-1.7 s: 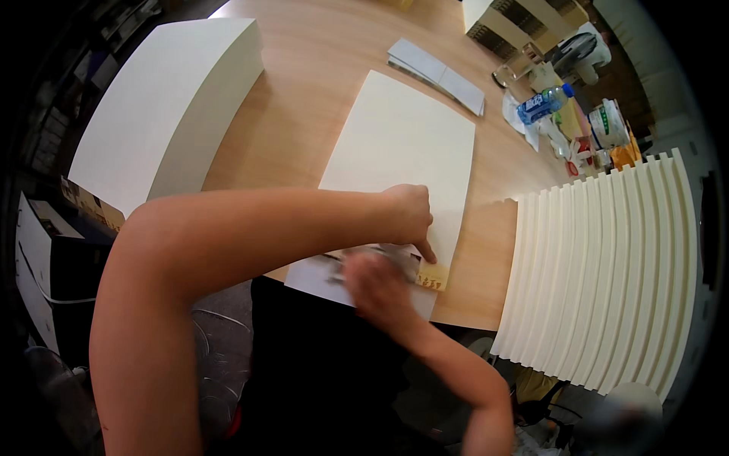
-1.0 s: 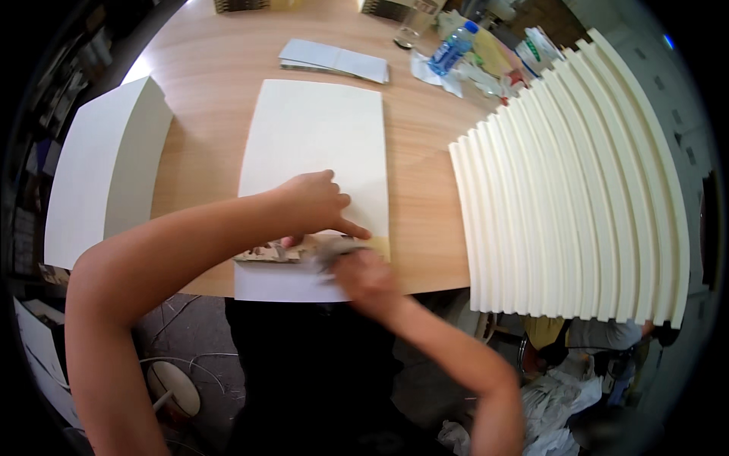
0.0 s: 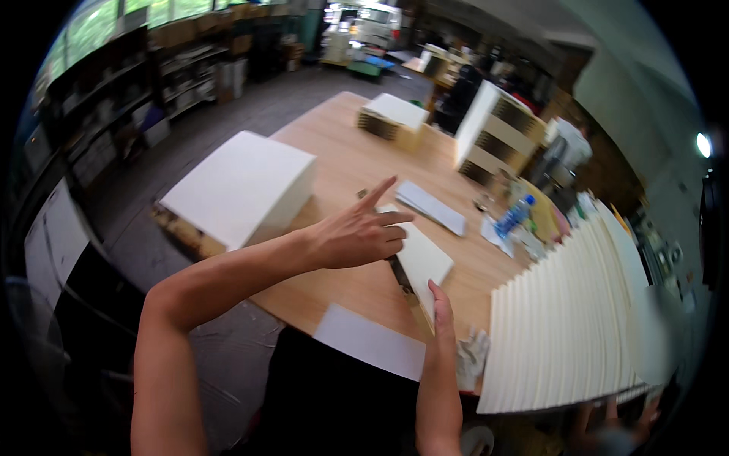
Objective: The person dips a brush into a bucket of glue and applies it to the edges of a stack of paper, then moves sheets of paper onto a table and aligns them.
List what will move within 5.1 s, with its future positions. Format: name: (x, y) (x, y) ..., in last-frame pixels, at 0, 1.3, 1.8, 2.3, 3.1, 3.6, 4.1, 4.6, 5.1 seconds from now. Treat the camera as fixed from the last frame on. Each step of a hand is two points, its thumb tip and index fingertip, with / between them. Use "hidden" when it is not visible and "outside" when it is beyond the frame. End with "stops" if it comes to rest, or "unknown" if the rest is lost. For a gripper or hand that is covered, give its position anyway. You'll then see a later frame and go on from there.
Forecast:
white paper block with printed spine: (416, 262) (232, 186) stops
white paper block: hidden (604, 285) (604, 285) (614, 290) (425, 267) (391, 282) stops
left hand: (380, 247)/(380, 246) (183, 158)/(192, 140) (618, 346)/(644, 334) (644, 284)/(649, 273) (380, 246)/(383, 258) (344, 276)/(340, 283) (312, 304)/(315, 290) (307, 328)/(315, 304) (307, 328)/(316, 304)
right hand: (432, 278)/(412, 277) (426, 324)/(432, 318) (486, 349)/(494, 345) (592, 366)/(633, 357) (473, 337)/(464, 318) (430, 338)/(429, 327) (431, 337)/(426, 333) (426, 336)/(429, 332) (424, 337)/(428, 332)

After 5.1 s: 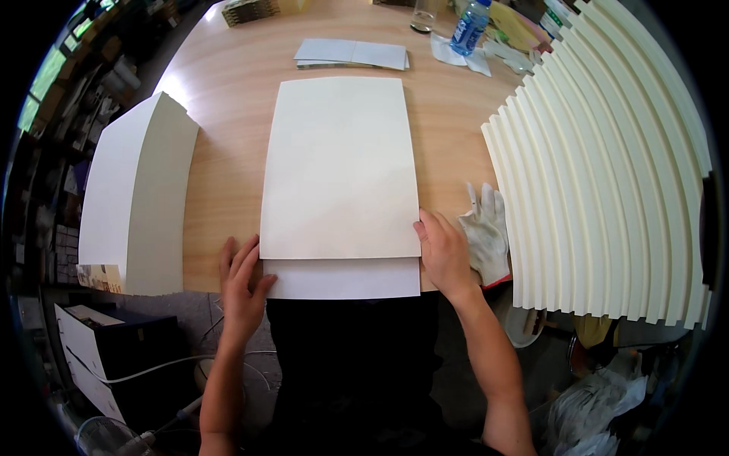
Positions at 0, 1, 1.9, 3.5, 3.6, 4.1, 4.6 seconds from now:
white work glove: (486, 234) (486, 234) (486, 234) (426, 234) (397, 225) (352, 247) (338, 248)
printed spine strip with white back: (342, 278) (342, 278) (358, 280) (351, 249) (344, 252) stops
left hand: (270, 278)/(262, 247) (275, 280)/(266, 243) (313, 290)/(321, 263) (338, 231)/(400, 239) (332, 229)/(384, 236) (338, 231)/(401, 239) (327, 226)/(396, 232)
right hand: (415, 225)/(419, 215) (424, 242)/(433, 250) (410, 293)/(419, 246) (449, 255)/(451, 244) (411, 267)/(406, 256) (379, 268)/(369, 259) (338, 265)/(338, 259)

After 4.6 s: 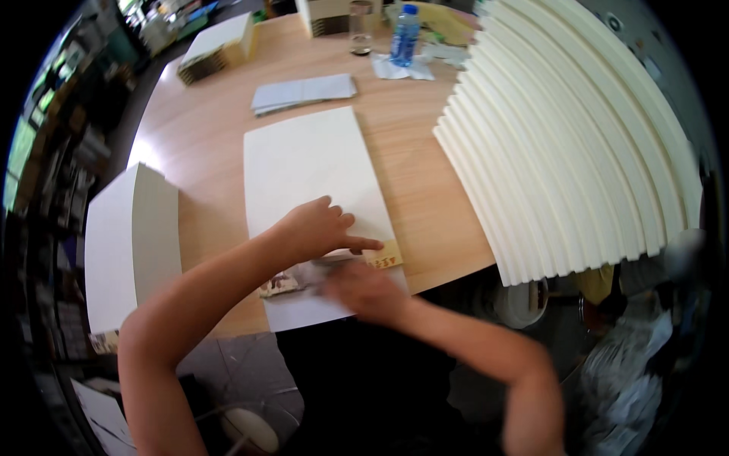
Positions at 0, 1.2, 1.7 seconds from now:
white paper block: (313, 192) (234, 186) (131, 255)
white work glove: (322, 271) (404, 274) (404, 274)
printed spine strip with white back: (331, 270) (231, 239) (149, 302)
left hand: (313, 256)/(377, 248) (161, 273)/(161, 268) (120, 338)/(100, 322)
right hand: (330, 288)/(329, 283) (276, 183)/(253, 189) (130, 227)/(146, 229)

